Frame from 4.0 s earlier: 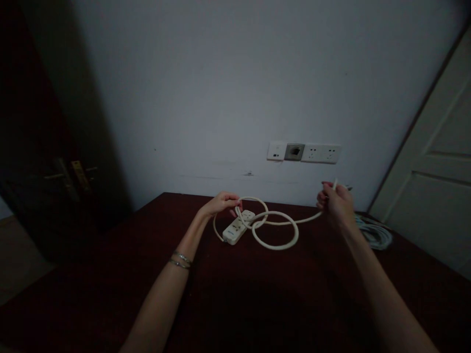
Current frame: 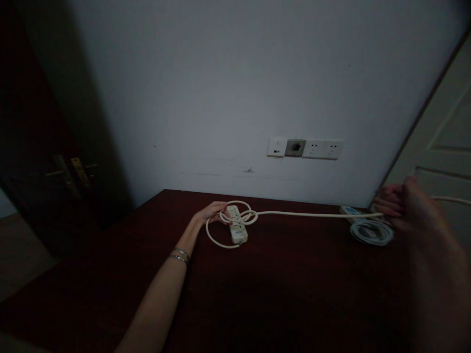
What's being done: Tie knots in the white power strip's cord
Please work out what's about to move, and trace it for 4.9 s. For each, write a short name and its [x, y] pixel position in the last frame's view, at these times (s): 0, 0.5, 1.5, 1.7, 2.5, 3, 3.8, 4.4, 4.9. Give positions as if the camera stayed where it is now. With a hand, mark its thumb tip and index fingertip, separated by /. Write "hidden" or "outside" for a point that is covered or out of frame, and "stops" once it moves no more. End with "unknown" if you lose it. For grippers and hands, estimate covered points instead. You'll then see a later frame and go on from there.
left hand: [228, 206]/[227, 212] [227, 209]/[228, 214] [227, 208]/[228, 213] [227, 208]/[227, 214] [242, 187]/[241, 195] [240, 185]/[240, 192] [251, 189]/[255, 194] [255, 196]/[252, 200] [265, 194]/[267, 195]
right hand: [401, 172]/[393, 196] [421, 172]/[418, 195] unknown

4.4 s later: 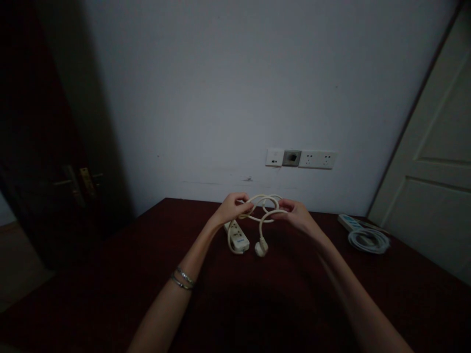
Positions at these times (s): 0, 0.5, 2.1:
left hand: [254, 204]/[252, 208] [263, 203]/[265, 203] [225, 198]/[235, 204]
right hand: [270, 216]/[274, 211] [275, 212]/[277, 210] [324, 190]/[323, 195]

